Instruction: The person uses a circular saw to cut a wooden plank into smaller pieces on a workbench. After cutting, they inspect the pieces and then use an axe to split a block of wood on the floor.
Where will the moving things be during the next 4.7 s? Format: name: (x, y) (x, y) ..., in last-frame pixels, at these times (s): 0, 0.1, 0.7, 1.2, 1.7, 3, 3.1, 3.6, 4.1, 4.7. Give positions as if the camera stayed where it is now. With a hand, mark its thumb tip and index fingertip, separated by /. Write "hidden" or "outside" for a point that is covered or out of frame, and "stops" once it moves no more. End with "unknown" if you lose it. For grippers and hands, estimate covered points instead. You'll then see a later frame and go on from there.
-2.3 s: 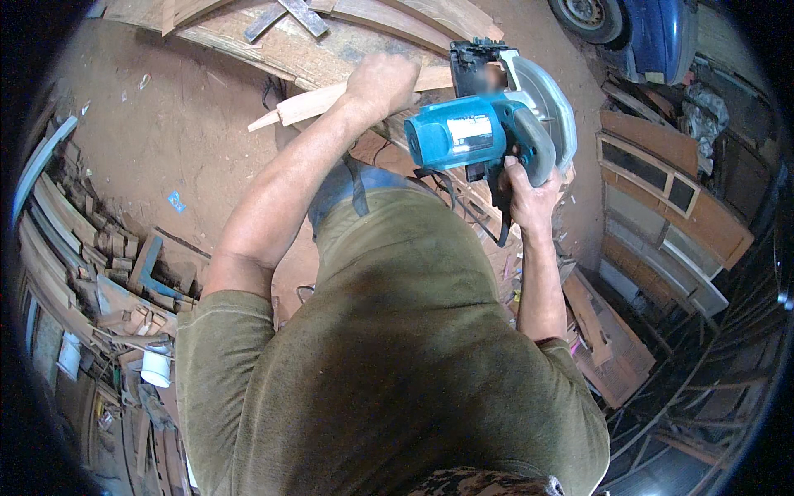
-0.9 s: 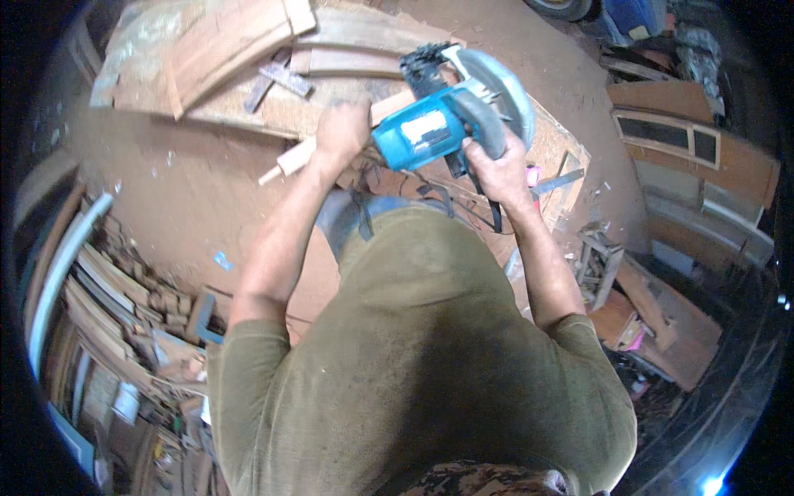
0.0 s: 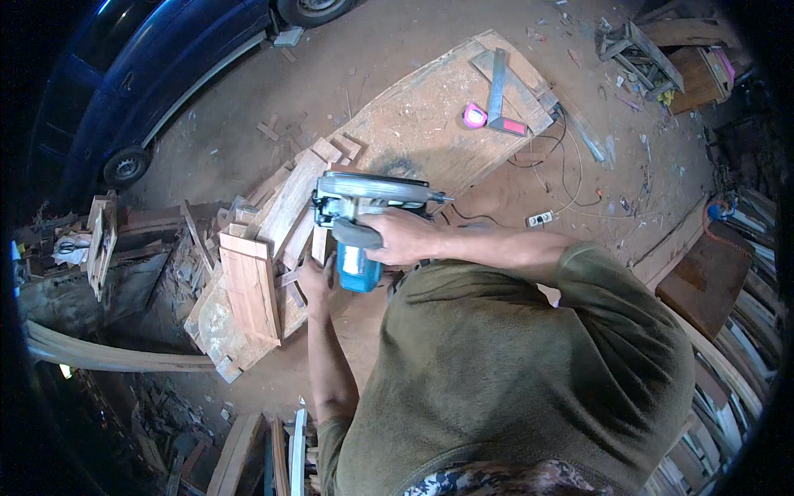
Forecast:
teal circular saw: (368, 223) (382, 222) (420, 118) (419, 142) stops
wide wooden panel: (320, 238) (322, 225) (302, 290) (292, 299) (304, 319) (278, 461) (276, 459) (249, 427) (220, 423) (189, 373)
wide wooden panel: (251, 288) (251, 288) (251, 288) (251, 288) (251, 288) (251, 288) (251, 288) (257, 279) (256, 289) (168, 362)
left hand: (334, 257)/(317, 259) (336, 256)/(318, 257) (301, 338)/(298, 324) (307, 350)/(297, 334) (290, 347)/(256, 360) (297, 479)/(290, 471) (289, 476)/(285, 465) (243, 452)/(242, 445) (218, 456)/(221, 447) (189, 391)/(190, 376)
right hand: (370, 252)/(359, 227) (392, 250)/(380, 221) (426, 154)/(425, 153) (332, 206)/(332, 230) (269, 263)/(266, 292) (261, 459)/(254, 454) (265, 460)/(260, 454) (248, 254)/(255, 237) (230, 254)/(238, 244) (155, 368)/(152, 359)

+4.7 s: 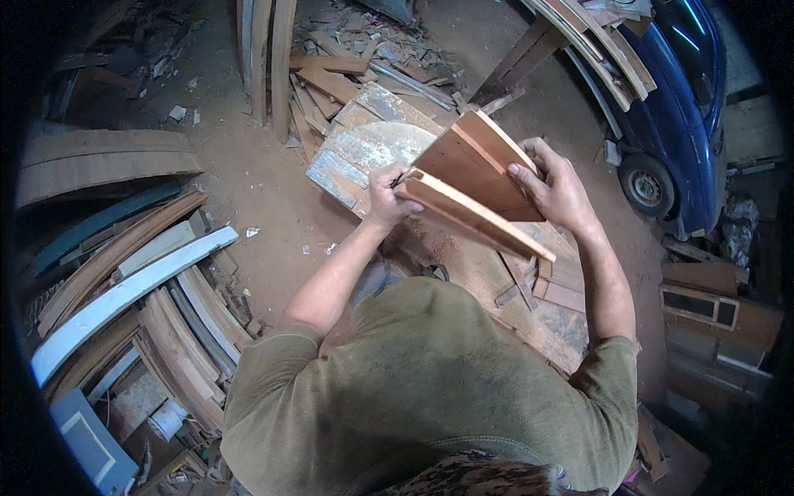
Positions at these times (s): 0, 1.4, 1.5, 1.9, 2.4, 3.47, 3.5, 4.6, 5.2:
wide wooden panel: (471, 221) (420, 173) (423, 176) (412, 173) (472, 202) (442, 265) (438, 267) (456, 297) (456, 297)
wide wooden panel: (478, 164) (420, 155) (422, 157) (414, 151) (509, 202) (463, 307) (460, 310) (454, 334) (454, 334)
left hand: (425, 208)/(413, 179) (364, 175)/(363, 147) (368, 170)/(367, 146) (366, 163)/(366, 145) (471, 177)/(477, 150) (459, 256)/(474, 244) (461, 254)/(475, 243) outside (407, 403)/(405, 392)
right hand: (515, 170)/(521, 159) (448, 208)/(482, 161) (453, 229)/(500, 174) (432, 210)/(475, 173) (443, 233)/(465, 232) (420, 281)/(411, 277) (420, 283)/(412, 279) (343, 399)/(340, 392) (293, 444)/(288, 448)

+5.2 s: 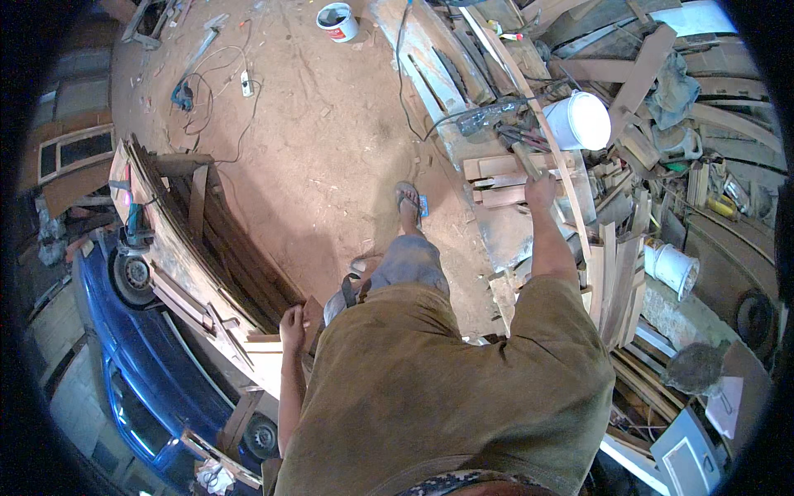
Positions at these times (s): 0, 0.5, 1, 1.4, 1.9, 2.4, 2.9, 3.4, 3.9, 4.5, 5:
wooden-handled chisel: (496, 72) (495, 71) (507, 76) (444, 123) (302, 244) (283, 289) (293, 348) (315, 391) (259, 373) (267, 302) (267, 292)
wooden-handled axe: (524, 156) (524, 156) (524, 156) (520, 156) (517, 156) (467, 193) (309, 350) (336, 323) (309, 297) (322, 266) (304, 270)
left hand: (298, 306)/(302, 309) (293, 318)/(295, 317) (303, 320)/(302, 320) (369, 208)/(358, 170) (308, 268)/(304, 274) (294, 309)/(292, 321) (294, 363)/(289, 356) (323, 402)/(326, 395) (259, 377)/(263, 378) (257, 309)/(266, 309) (253, 300)/(267, 298)
right hand: (529, 176)/(544, 169) (498, 90)/(508, 80) (506, 83)/(516, 82) (529, 152)/(516, 138) (518, 175)/(532, 168) (467, 222)/(473, 218) (326, 370)/(326, 358) (350, 340)/(347, 329) (324, 316)/(318, 307) (331, 283)/(331, 278) (308, 286)/(311, 279)

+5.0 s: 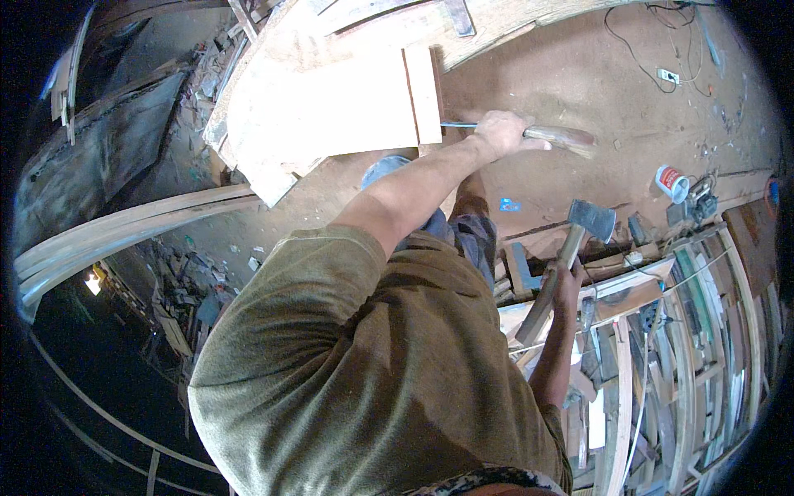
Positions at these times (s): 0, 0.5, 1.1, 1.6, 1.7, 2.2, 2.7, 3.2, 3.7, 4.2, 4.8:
wide wooden panel: (357, 105) (357, 105) (357, 105) (357, 105) (357, 105) (357, 105) (357, 105) (357, 105) (345, 101) (369, 75) (394, 90)
wide wooden panel: (438, 87) (438, 87) (438, 87) (438, 87) (438, 87) (438, 87) (438, 87) (438, 87) (432, 85) (338, 144) hidden
wooden-handled chisel: (527, 131) (525, 124) (524, 120) (523, 122) (522, 122) (494, 133) (496, 156) (253, 151) (263, 131) (290, 116) outside
wooden-handled axe: (569, 249) (609, 228) (633, 222) (661, 222) (666, 218) (610, 202) (611, 216) (530, 204) (465, 128) (474, 110) (547, 140)
left hand: (549, 151)/(522, 134) (546, 141)/(519, 126) (547, 136)/(518, 124) (547, 137)/(519, 127) (544, 138)/(519, 126) (513, 146)/(493, 131) (508, 172)/(486, 152) (267, 140)/(250, 151) (277, 131)/(271, 147) (307, 121)/(294, 133) (443, 7)/(436, 20)
right hand: (559, 261)/(559, 255) (599, 238)/(597, 233) (624, 232)/(624, 224) (654, 222)/(649, 218) (659, 209)/(654, 208) (605, 193)/(603, 191) (605, 212)/(603, 209) (524, 199)/(519, 197) (452, 117)/(456, 112) (462, 104)/(465, 103) (537, 142)/(536, 141)

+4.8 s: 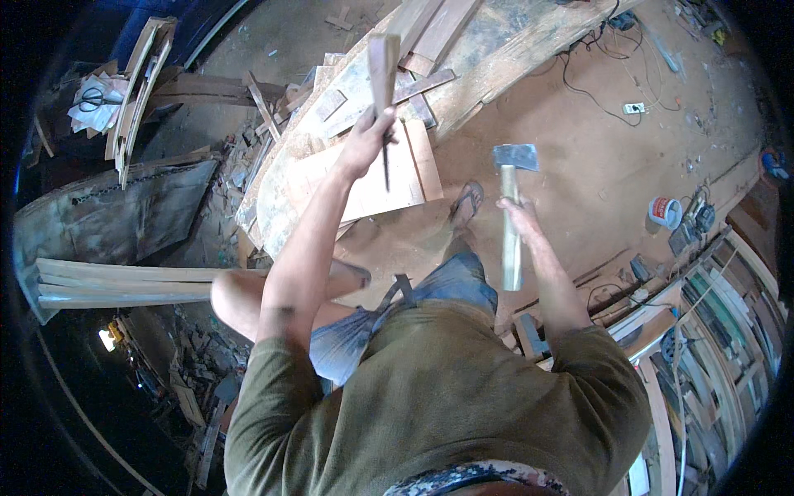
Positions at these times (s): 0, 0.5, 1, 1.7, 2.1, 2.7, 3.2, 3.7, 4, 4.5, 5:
wooden-handled chisel: (383, 99) (470, 64) (489, 88) (486, 97) (486, 97) (486, 96) (486, 95) (488, 97) (484, 103) (482, 100) (478, 100)
wooden-handled axe: (511, 198) (538, 229) (523, 220) (531, 190) (535, 184) (562, 161) (567, 156) (576, 145) (565, 138) (574, 135) (558, 140)
left hand: (393, 110)/(394, 119) (487, 72)/(471, 76) (498, 100)/(490, 85) (495, 106)/(487, 94) (496, 108)/(489, 93) (495, 106)/(489, 96) (494, 106)/(488, 97) (497, 109)/(490, 98) (496, 113)/(491, 101) (491, 111)/(487, 101) (486, 112)/(483, 103)
right hand: (500, 201)/(501, 202) (529, 227)/(527, 222) (514, 219)/(511, 221) (520, 190)/(517, 192) (523, 186)/(522, 186) (552, 160)/(550, 159) (555, 153)/(554, 153) (568, 140)/(565, 140) (555, 122)/(555, 128) (561, 109)/(562, 115) (540, 116)/(541, 123)

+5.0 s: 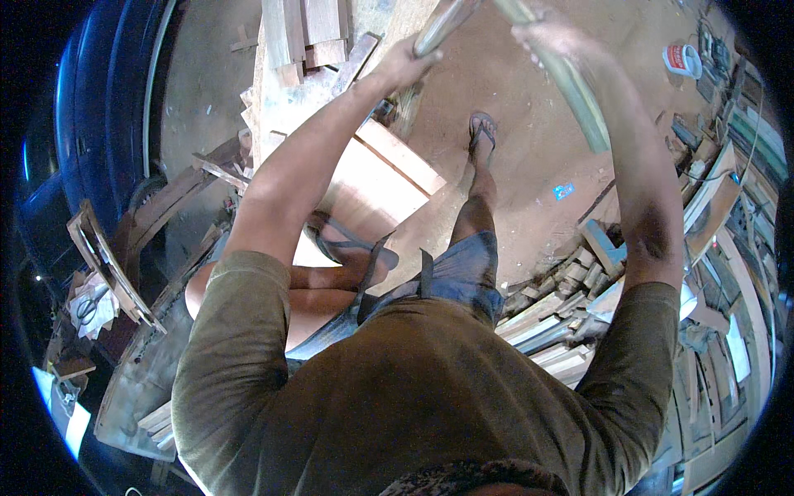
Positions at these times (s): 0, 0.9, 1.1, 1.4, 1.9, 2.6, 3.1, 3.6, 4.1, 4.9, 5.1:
wooden-handled chisel: (424, 45) (332, 52) (413, 57) (483, 84) (487, 90) (479, 86) (488, 95) (476, 99) (460, 95) (482, 129) (474, 124)
wooden-handled axe: (552, 50) (588, 166) (587, 196) (588, 200) (580, 202) (663, 179) (632, 145) (599, 135) (599, 163) (588, 177) (591, 163)
left hand: (443, 54)/(433, 43) (346, 39)/(332, 48) (442, 47)/(424, 47) (509, 86)/(488, 102) (511, 98)/(485, 110) (504, 93)/(479, 106) (513, 103)/(488, 107) (496, 117)/(475, 115) (488, 92)/(468, 102) (504, 147)/(484, 139) (496, 139)/(474, 135)
right hand: (514, 28)/(519, 35) (576, 166)/(576, 168) (574, 198)/(574, 200) (574, 207)/(574, 204) (566, 209)/(567, 206) (654, 170)/(652, 165) (634, 97)/(630, 94) (569, 83)/(570, 87) (590, 139)/(586, 145) (579, 151)/(581, 158) (576, 140)/(572, 147)

